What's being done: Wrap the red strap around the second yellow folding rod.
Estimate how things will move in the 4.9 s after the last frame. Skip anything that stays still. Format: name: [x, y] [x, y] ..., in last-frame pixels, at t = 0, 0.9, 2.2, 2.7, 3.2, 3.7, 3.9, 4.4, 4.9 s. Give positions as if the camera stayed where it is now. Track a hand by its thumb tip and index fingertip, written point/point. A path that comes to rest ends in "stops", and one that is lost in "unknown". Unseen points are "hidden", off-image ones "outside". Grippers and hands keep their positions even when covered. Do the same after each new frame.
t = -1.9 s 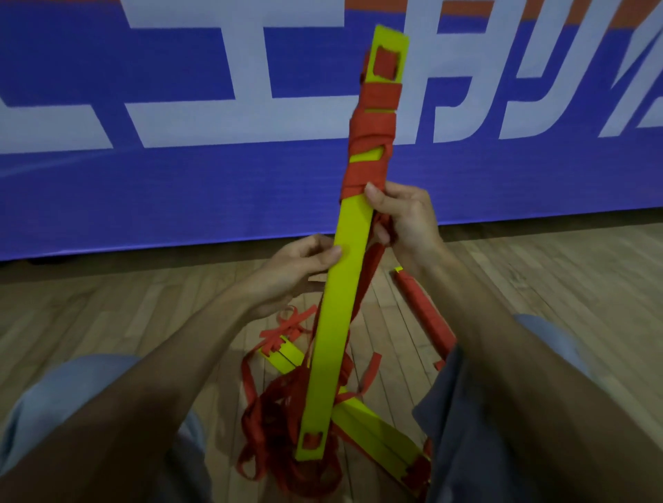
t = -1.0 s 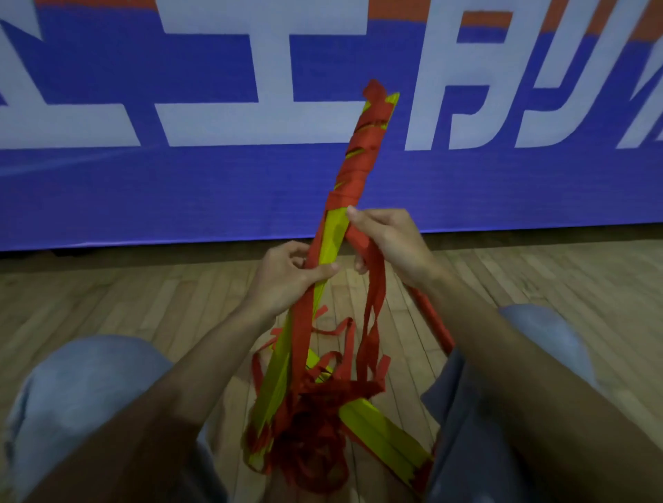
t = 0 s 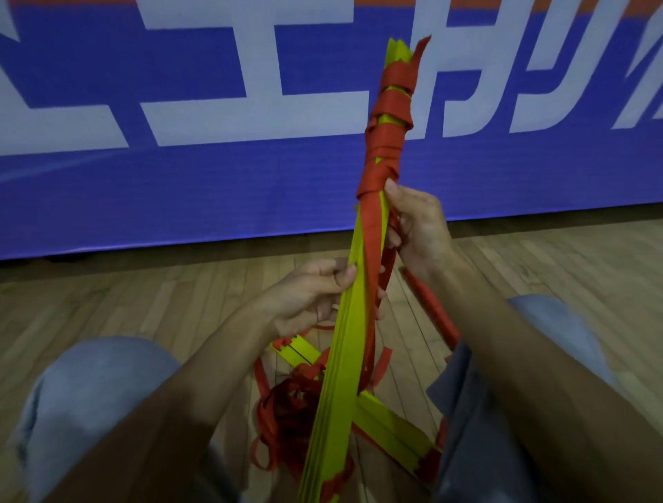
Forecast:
yellow folding rod (stack of slats): [365, 249] [345, 237] [336, 228] [359, 235] [367, 228] [340, 222] [340, 222] [355, 225] [377, 217]
long red strap: [390, 254] [387, 264] [379, 247] [395, 266] [387, 270] [384, 257] [383, 260] [390, 267] [398, 260]
left hand: [370, 272]/[380, 277] [357, 275]/[336, 260] [345, 266]/[336, 243] [348, 256]/[345, 246] [351, 283]/[370, 273] [342, 274]/[337, 248] [345, 278]/[330, 249] [364, 277]/[342, 252] [363, 290]/[375, 266]
right hand: [382, 183]/[369, 209] [352, 217]/[356, 230] [358, 202]/[345, 223] [365, 208]/[363, 225] [387, 195]/[366, 208] [361, 200]/[346, 232] [345, 212]/[342, 227] [361, 205]/[363, 217] [397, 183]/[384, 201]

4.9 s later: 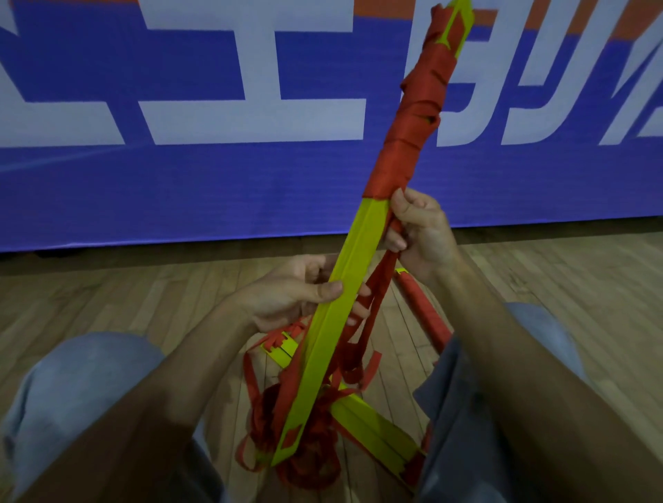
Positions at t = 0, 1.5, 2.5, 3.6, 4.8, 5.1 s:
yellow folding rod (stack of slats): [369, 223] [373, 214] [335, 232] [344, 207] [364, 208] [353, 208]
long red strap: [387, 264] [381, 266] [372, 273] [369, 259] [375, 270] [366, 268]
left hand: [352, 293]/[365, 270] [355, 265]/[376, 274] [348, 272]/[329, 251] [331, 276]/[340, 258] [344, 257]/[364, 271] [333, 275]/[344, 279]
right hand: [388, 191]/[376, 208] [388, 189]/[369, 207] [341, 217]/[343, 232] [357, 202]/[350, 224] [373, 199]/[357, 210] [359, 203]/[348, 224]

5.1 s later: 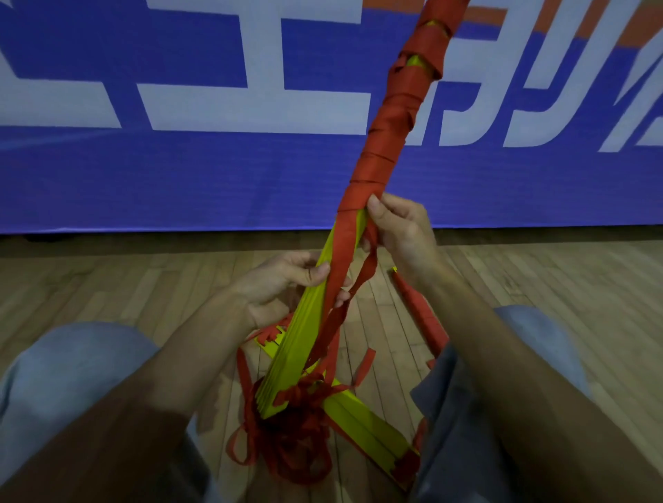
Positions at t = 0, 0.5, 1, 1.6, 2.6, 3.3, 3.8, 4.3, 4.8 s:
yellow folding rod (stack of slats): [358, 202] [350, 210] [369, 208] [390, 200] [360, 200] [381, 197] [355, 189] [361, 199] [392, 183]
long red strap: [370, 264] [382, 268] [393, 262] [400, 254] [388, 256] [389, 267] [383, 265] [375, 274] [389, 267]
left hand: [337, 271]/[347, 275] [343, 273]/[341, 255] [336, 244]/[349, 247] [360, 276]/[370, 279] [343, 266]/[339, 249] [344, 251]/[364, 257] [336, 269]/[344, 254] [353, 271]/[346, 241] [350, 260]/[371, 259]
right hand: [366, 198]/[352, 219] [348, 209]/[340, 223] [368, 202]/[359, 212] [396, 182]/[371, 188] [356, 207]/[348, 229] [381, 197]/[372, 210] [362, 204]/[352, 218] [350, 214]/[347, 224] [393, 192]/[375, 198]

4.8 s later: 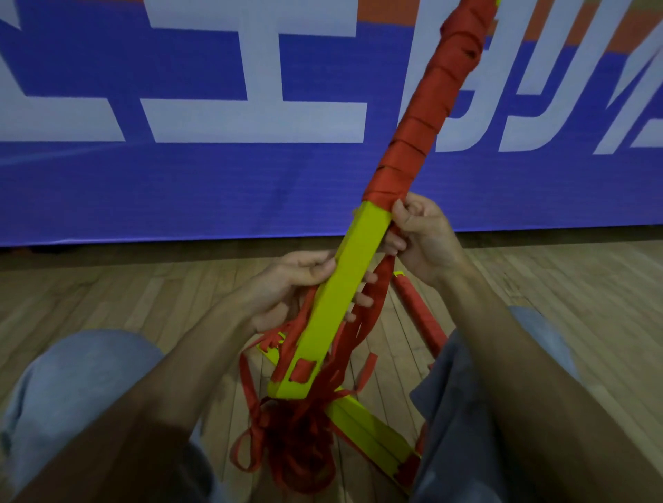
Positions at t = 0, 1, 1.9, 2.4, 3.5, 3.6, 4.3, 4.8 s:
yellow folding rod (stack of slats): [385, 192] [365, 194] [386, 177] [370, 192] [381, 181] [381, 177] [365, 173] [389, 165]
long red strap: [384, 272] [379, 282] [381, 272] [377, 274] [378, 274] [377, 274] [368, 284] [386, 278]
left hand: [346, 266]/[368, 265] [347, 278]/[341, 256] [329, 282]/[343, 262] [334, 268]/[325, 237] [347, 279]/[365, 274] [351, 289]/[362, 275] [350, 282]/[345, 258] [337, 258]/[352, 250]
right hand: [386, 200]/[370, 206] [341, 223]/[343, 238] [361, 217]/[353, 215] [347, 226]/[343, 247] [367, 202]/[353, 228] [365, 200]/[348, 219] [327, 234]/[336, 236] [369, 214]/[353, 208]

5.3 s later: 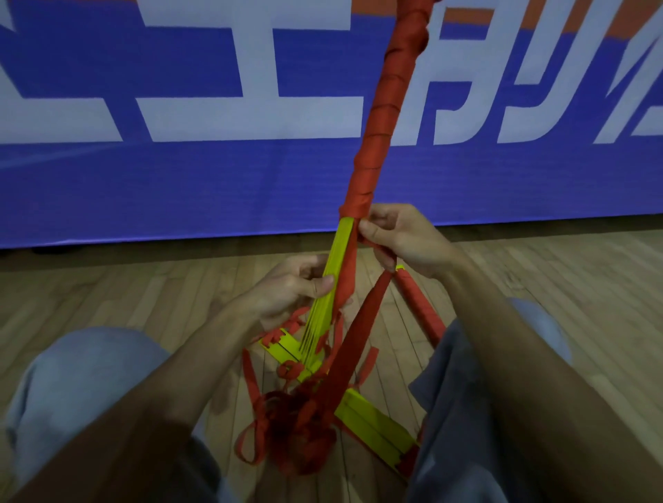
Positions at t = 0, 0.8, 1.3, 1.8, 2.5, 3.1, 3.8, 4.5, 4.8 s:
yellow folding rod (stack of slats): [371, 161] [339, 166] [280, 203] [276, 203] [286, 186] [272, 201] [265, 204] [265, 199] [257, 193]
long red strap: [382, 282] [374, 274] [318, 246] [326, 280] [324, 265] [305, 266] [306, 267] [304, 272] [325, 277]
left hand: [347, 284]/[351, 275] [342, 251]/[346, 259] [270, 198]/[294, 180] [300, 223]/[287, 211] [272, 197]/[271, 182] [278, 208]/[289, 190] [293, 217]/[269, 204] [271, 202]/[292, 182] [279, 206]/[274, 188]
right hand: [356, 223]/[346, 224] [345, 227]/[342, 230] [320, 266]/[299, 268] [330, 272]/[322, 282] [316, 259]/[309, 259] [301, 266]/[296, 270] [293, 262]/[306, 266] [302, 259]/[306, 281] [306, 251]/[316, 274]

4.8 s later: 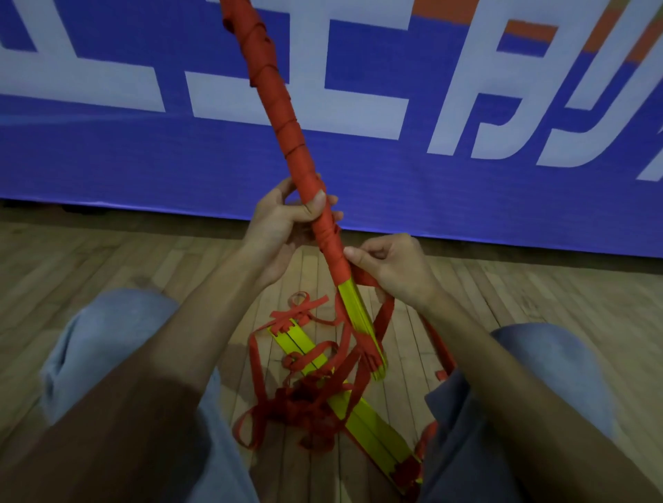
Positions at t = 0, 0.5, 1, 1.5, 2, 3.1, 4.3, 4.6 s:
yellow folding rod (stack of slats): [307, 181] [309, 194] [328, 189] [318, 178] [300, 188] [321, 166] [312, 167] [312, 165]
long red strap: [360, 275] [338, 279] [349, 281] [330, 277] [328, 272] [343, 277] [349, 271] [340, 274]
left hand: [328, 198]/[323, 179] [326, 205]/[324, 203] [318, 187]/[353, 180] [318, 194]/[336, 185] [327, 200]/[309, 193] [323, 184]/[338, 181] [313, 178]/[339, 165] [323, 183]/[335, 182]
right hand: [345, 246]/[352, 270] [324, 285]/[335, 292] [351, 280]/[327, 278] [322, 269]/[319, 277] [311, 280]/[335, 292] [335, 266]/[341, 285] [343, 270]/[320, 273] [331, 270]/[343, 288]

